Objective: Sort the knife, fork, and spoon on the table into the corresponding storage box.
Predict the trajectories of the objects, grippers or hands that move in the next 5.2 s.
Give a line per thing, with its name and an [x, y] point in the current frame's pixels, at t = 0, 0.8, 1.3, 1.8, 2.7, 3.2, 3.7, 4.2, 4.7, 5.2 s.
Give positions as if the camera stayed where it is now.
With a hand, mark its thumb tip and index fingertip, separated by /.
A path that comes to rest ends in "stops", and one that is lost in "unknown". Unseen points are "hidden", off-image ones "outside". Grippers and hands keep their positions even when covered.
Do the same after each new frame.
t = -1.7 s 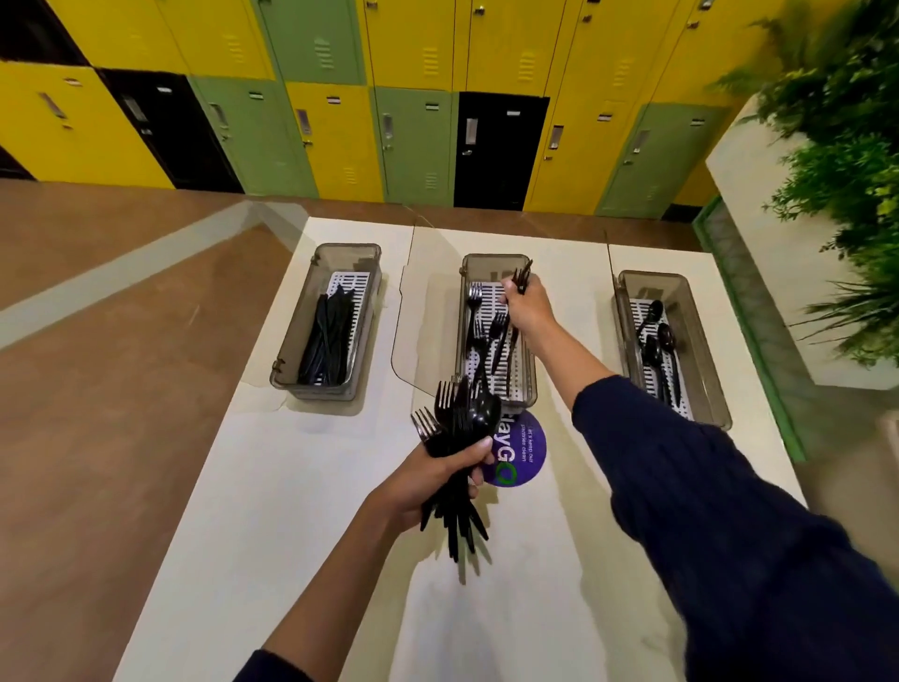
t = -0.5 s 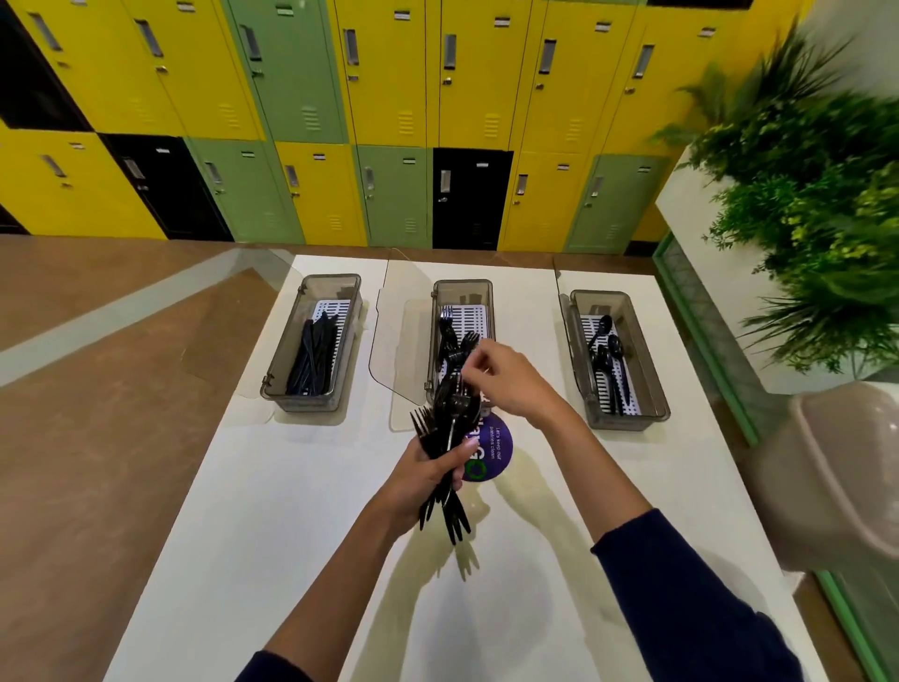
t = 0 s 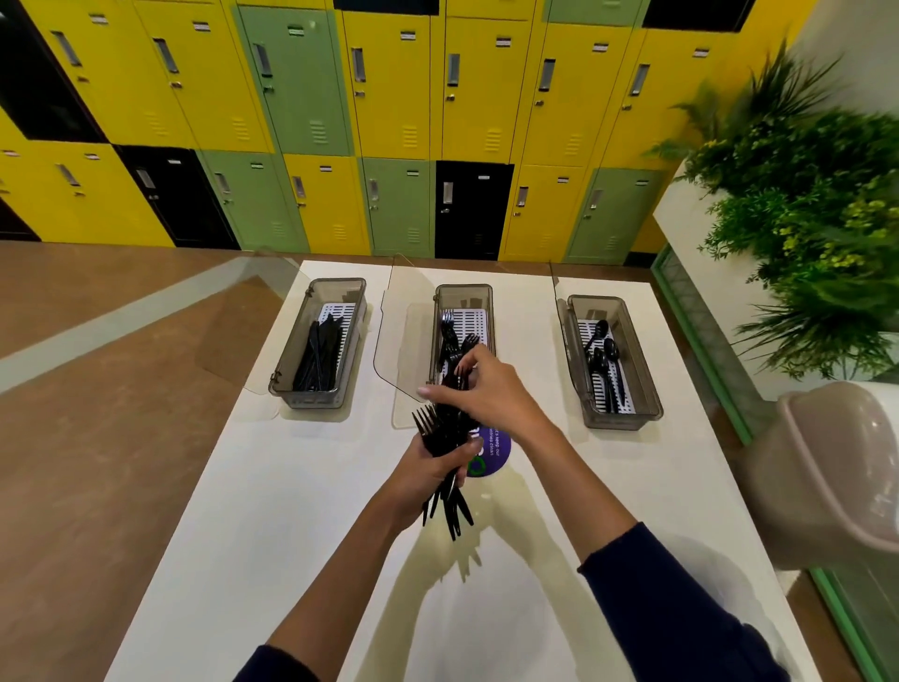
bunch of black plastic cutlery: [445, 450] [432, 438] [442, 428] [441, 427] [446, 416] [433, 415] [411, 410] [413, 412] [416, 409] [409, 418]
small bunch of black forks: hidden [460, 356] [510, 304] [477, 387] [485, 334] [480, 334] [485, 303] [467, 349] hidden hidden
black plastic fork: hidden hidden hidden hidden hidden hidden hidden hidden [451, 375] [475, 351]
left hand: [481, 441]/[478, 439] [450, 402]/[456, 423] [460, 403]/[462, 420] [453, 412]/[456, 403] [464, 392]/[464, 390] [455, 407]/[451, 399] [429, 400]/[427, 397] [430, 404]/[429, 399] [435, 395]/[435, 389] [430, 403]/[433, 399]
right hand: [419, 388]/[458, 372] [428, 352]/[434, 350] [507, 278]/[503, 282] [406, 410]/[433, 393] [445, 339]/[452, 341] [448, 330]/[450, 333] [464, 287]/[469, 291] [443, 322]/[458, 323] [445, 367]/[447, 369] [484, 312]/[478, 310]

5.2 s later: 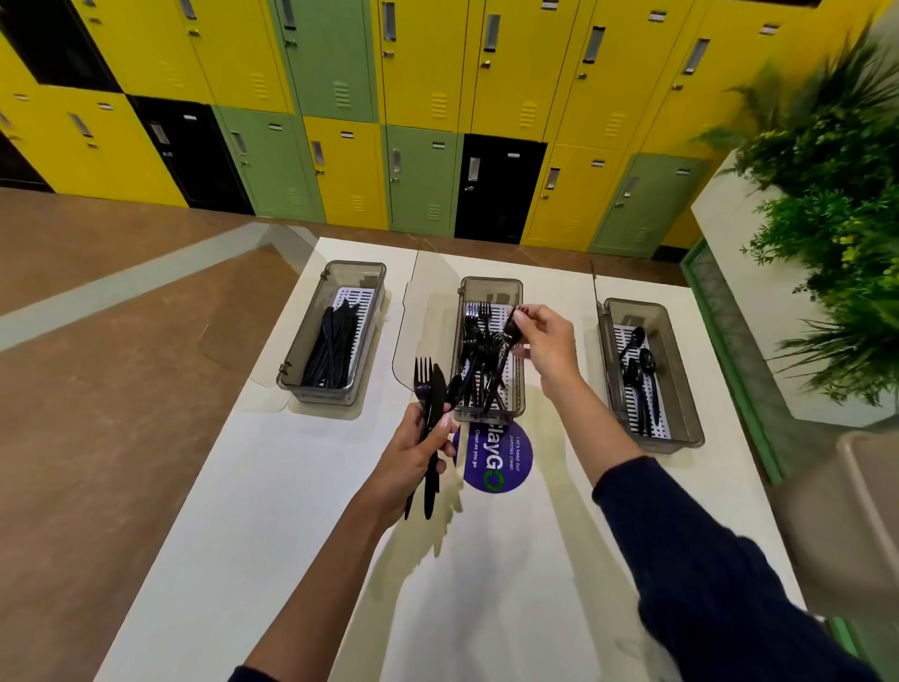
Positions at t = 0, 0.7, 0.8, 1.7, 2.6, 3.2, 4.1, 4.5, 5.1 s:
bunch of black plastic cutlery: [428, 433] [448, 435] [446, 441] [445, 435] [502, 471] [588, 480] [570, 471] [512, 491] [366, 327]
black plastic fork: [424, 411] [453, 405] [458, 386] hidden hidden hidden hidden hidden hidden
pair of black spoons: hidden hidden hidden [452, 407] [517, 429] [622, 412] [649, 383] [649, 383] hidden
left hand: [452, 418]/[456, 414] [465, 415]/[472, 413] [465, 416]/[471, 415] [456, 413]/[458, 409] [525, 451]/[530, 438] [622, 459]/[627, 456] [589, 456]/[600, 443] [536, 450]/[553, 460] [340, 429]/[362, 443]
right hand: [516, 316]/[510, 313] [449, 358]/[448, 362] [460, 331]/[457, 336] [466, 360]/[467, 373] [533, 402]/[530, 400] [634, 392]/[631, 387] [660, 356]/[656, 360] [520, 417]/[529, 438] [367, 275]/[364, 282]

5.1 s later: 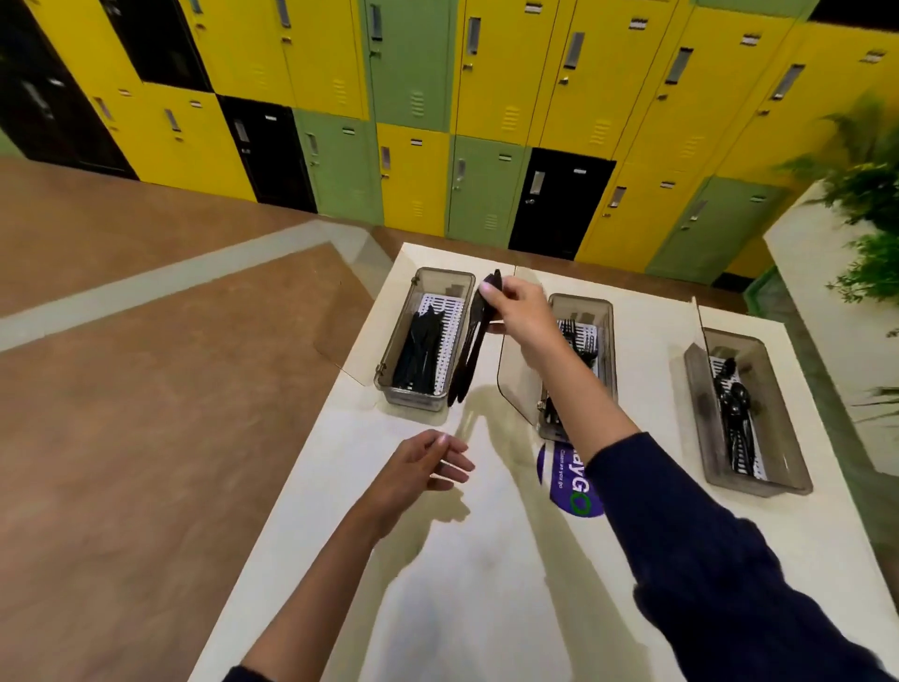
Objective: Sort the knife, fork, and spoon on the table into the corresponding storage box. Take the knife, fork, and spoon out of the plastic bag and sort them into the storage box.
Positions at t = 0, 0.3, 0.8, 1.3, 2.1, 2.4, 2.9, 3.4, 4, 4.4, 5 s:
bunch of black plastic cutlery: [475, 337] [443, 332] hidden hidden hidden hidden hidden hidden hidden hidden hidden
translucent white plastic bag: hidden hidden hidden hidden outside outside outside [701, 633] [584, 621] [590, 612] [611, 616]
left hand: [445, 436]/[465, 451] [402, 393]/[408, 413] [401, 386]/[406, 404] [505, 390]/[503, 403] outside outside outside [740, 596]/[732, 595] [609, 602]/[596, 558] [597, 574]/[584, 564] [600, 524]/[607, 529]
right hand: [482, 287]/[477, 294] [444, 287]/[447, 300] [447, 310]/[464, 282] [603, 334]/[597, 329] outside outside outside [801, 620]/[791, 612] [624, 586]/[623, 577] [658, 595]/[658, 587] [745, 554]/[712, 583]

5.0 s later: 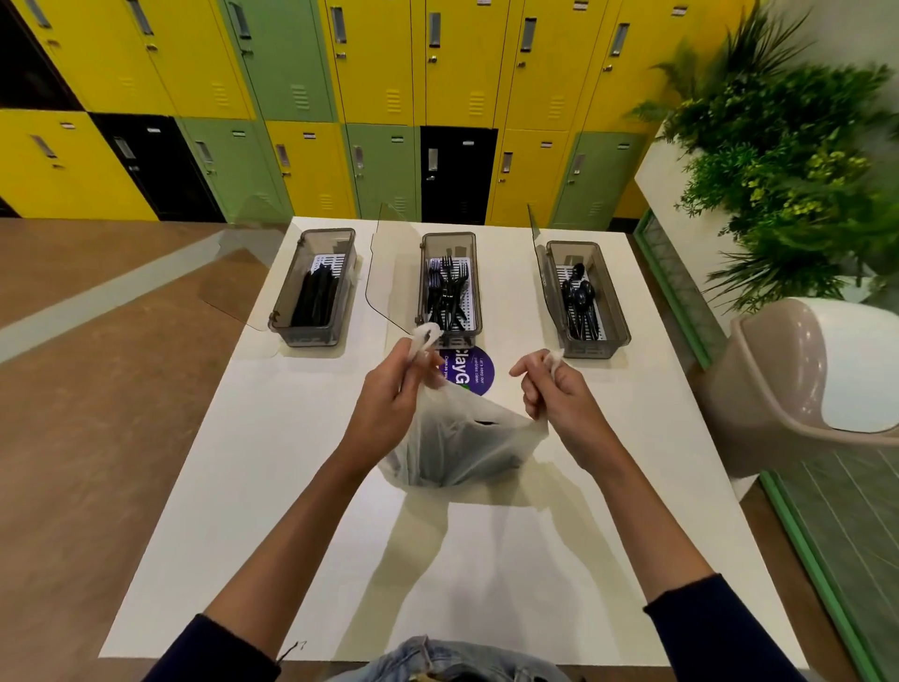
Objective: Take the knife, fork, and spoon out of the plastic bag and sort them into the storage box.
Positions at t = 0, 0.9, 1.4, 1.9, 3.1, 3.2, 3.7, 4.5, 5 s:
translucent white plastic bag: [461, 436] [460, 447] [466, 437] [479, 442] [466, 449] [465, 449] [458, 438] [455, 477] [455, 477]
large bunch of black plastic cutlery: hidden [460, 437] [460, 437] [438, 441] [433, 443] [432, 445] [451, 432] [478, 339] [472, 356]
left hand: [422, 355]/[435, 363] [436, 411]/[443, 390] [385, 440]/[388, 406] [390, 448]/[412, 390] [384, 446]/[405, 394] [383, 446]/[404, 394] [388, 432]/[396, 364] [455, 317]/[494, 349] [497, 363]/[505, 371]
right hand: [528, 355]/[508, 379] [493, 429]/[487, 391] [524, 467]/[539, 414] [452, 443]/[448, 450] [433, 474]/[435, 442] [430, 473]/[431, 442] [442, 457]/[439, 442] [454, 317]/[440, 332] [438, 325]/[424, 349]

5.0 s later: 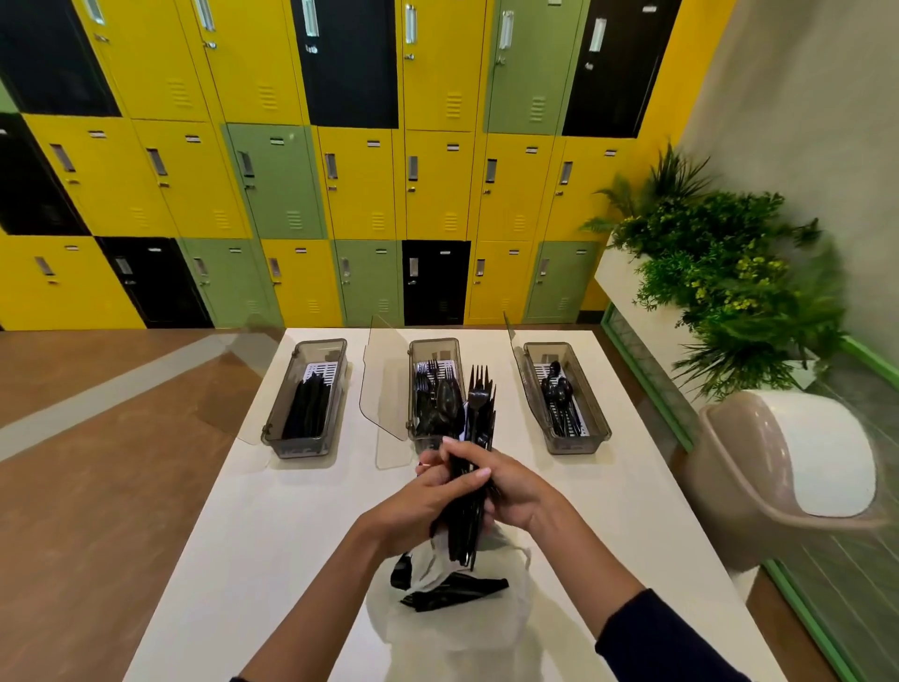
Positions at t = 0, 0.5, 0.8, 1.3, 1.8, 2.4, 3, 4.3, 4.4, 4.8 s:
large bunch of black plastic cutlery: [466, 467] [459, 471] [454, 471] [442, 463] [435, 463] [415, 442] [335, 435] [241, 433] [243, 434] [249, 431]
small bunch of black knives: hidden hidden hidden hidden [462, 453] [454, 440] [376, 430] [315, 369] [317, 376] [321, 387]
left hand: [490, 473]/[498, 480] [484, 485]/[490, 488] [481, 483]/[476, 494] [466, 469]/[478, 490] [461, 462]/[479, 468] [445, 444]/[460, 431] [361, 437]/[380, 434] [257, 436]/[266, 441] [258, 436]/[268, 443] [265, 431]/[273, 437]
right hand: [434, 439]/[421, 462] [429, 461]/[421, 480] [428, 454]/[416, 473] [472, 426]/[466, 425] [468, 426]/[467, 425] [471, 398]/[455, 405] [375, 392]/[375, 395] [304, 353]/[309, 352] [306, 356]/[312, 355] [307, 367]/[322, 366]

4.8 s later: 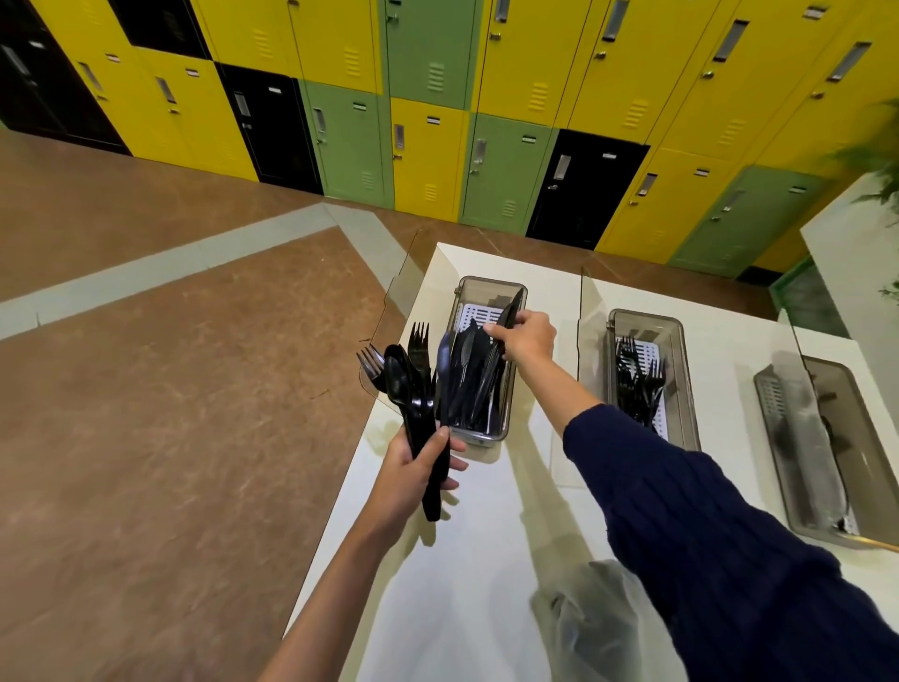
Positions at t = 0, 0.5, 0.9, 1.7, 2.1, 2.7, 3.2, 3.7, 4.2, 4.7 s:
large bunch of black plastic cutlery: [421, 419] [431, 421] [440, 424] [426, 409] [419, 405] [419, 406] [426, 424] [465, 443] [561, 489] [665, 512]
small bunch of black knives: hidden hidden [469, 394] [477, 397] [476, 392] [484, 383] [488, 363] hidden hidden hidden
pair of black spoons: hidden hidden hidden hidden hidden hidden hidden hidden [605, 454] [806, 527]
left hand: [445, 427]/[449, 432] [457, 428]/[466, 441] [467, 428]/[478, 438] [459, 420]/[459, 419] [450, 420]/[450, 415] [453, 414]/[457, 416] [456, 433]/[461, 436] [485, 442]/[491, 434] [590, 492]/[582, 516] [698, 515]/[694, 535]
right hand: [483, 323]/[499, 325] [474, 322]/[470, 342] [457, 388]/[461, 389] [463, 371]/[463, 369] [469, 365]/[462, 373] [480, 346]/[473, 350] [478, 325]/[489, 338] [471, 397]/[496, 400] [600, 442]/[598, 438] [769, 432]/[772, 450]

